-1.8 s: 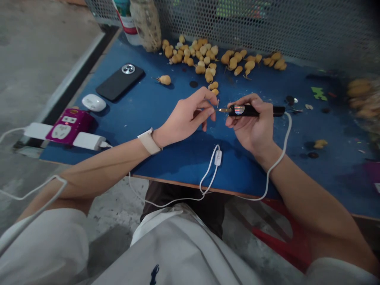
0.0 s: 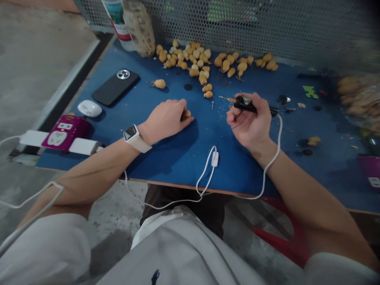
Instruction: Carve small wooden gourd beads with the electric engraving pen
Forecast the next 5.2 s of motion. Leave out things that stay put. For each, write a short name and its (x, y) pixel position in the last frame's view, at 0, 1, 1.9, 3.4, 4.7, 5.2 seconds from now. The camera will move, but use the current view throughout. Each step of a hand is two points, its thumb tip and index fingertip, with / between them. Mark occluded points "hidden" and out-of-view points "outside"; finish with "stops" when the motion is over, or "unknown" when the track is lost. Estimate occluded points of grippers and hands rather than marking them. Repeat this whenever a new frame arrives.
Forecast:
black electric engraving pen: (252, 106) (240, 115) stops
small tan wooden gourd bead: (187, 114) (199, 119) stops
left hand: (191, 118)/(186, 115) (201, 125)/(200, 123) stops
right hand: (252, 87)/(234, 98) (215, 110)/(219, 117) stops

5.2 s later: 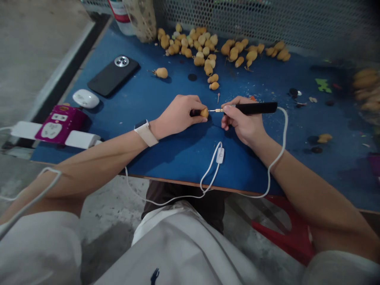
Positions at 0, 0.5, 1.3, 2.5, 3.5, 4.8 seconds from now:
small tan wooden gourd bead: (204, 113) (204, 113) (208, 112) (207, 112) (214, 108) (210, 107)
left hand: (206, 118)/(203, 119) (206, 118)/(203, 119) (209, 117)/(207, 117) (210, 117)/(200, 121) (226, 109)/(215, 118) (222, 111)/(208, 119)
right hand: (221, 103)/(225, 109) (219, 104)/(225, 110) (227, 101)/(227, 106) (226, 103)/(227, 108) (240, 92)/(232, 104) (236, 95)/(232, 105)

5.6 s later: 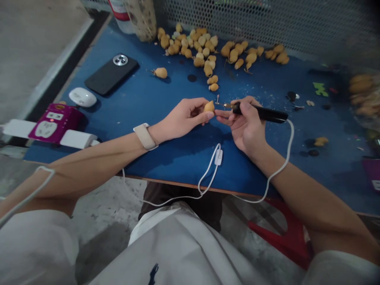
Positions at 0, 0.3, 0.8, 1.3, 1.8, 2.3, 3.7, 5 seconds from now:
right hand: (239, 97)/(232, 107) (236, 100)/(231, 108) (234, 100)/(231, 108) (234, 100)/(231, 109) (232, 102)/(231, 109) (232, 102)/(231, 109) (235, 103)/(232, 108) (236, 97)/(230, 104)

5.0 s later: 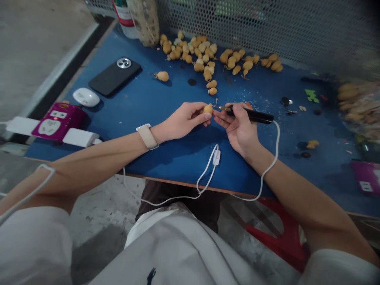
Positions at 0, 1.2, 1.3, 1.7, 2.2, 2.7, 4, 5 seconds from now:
left hand: (219, 114)/(208, 122) (220, 115)/(207, 124) (219, 115)/(206, 124) (218, 115)/(205, 124) (219, 115)/(205, 123) (215, 116)/(205, 124) (214, 118)/(203, 125) (214, 118)/(201, 124)

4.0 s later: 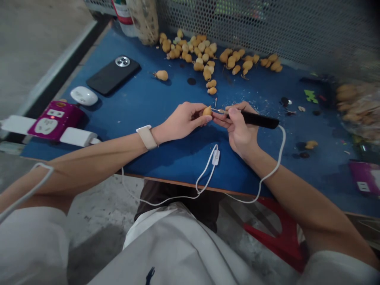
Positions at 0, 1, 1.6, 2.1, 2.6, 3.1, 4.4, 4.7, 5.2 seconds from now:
left hand: (213, 117)/(202, 124) (213, 117)/(200, 123) (213, 119)/(200, 122) (210, 119)/(196, 122) (209, 119)/(197, 123) (213, 117)/(202, 122) (221, 114)/(206, 122) stops
right hand: (230, 107)/(230, 113) (229, 107)/(230, 113) (230, 107)/(231, 114) (226, 108)/(229, 113) (225, 109)/(227, 114) (229, 107)/(229, 112) (232, 101)/(229, 110) (229, 103)/(229, 108) (234, 98)/(226, 107)

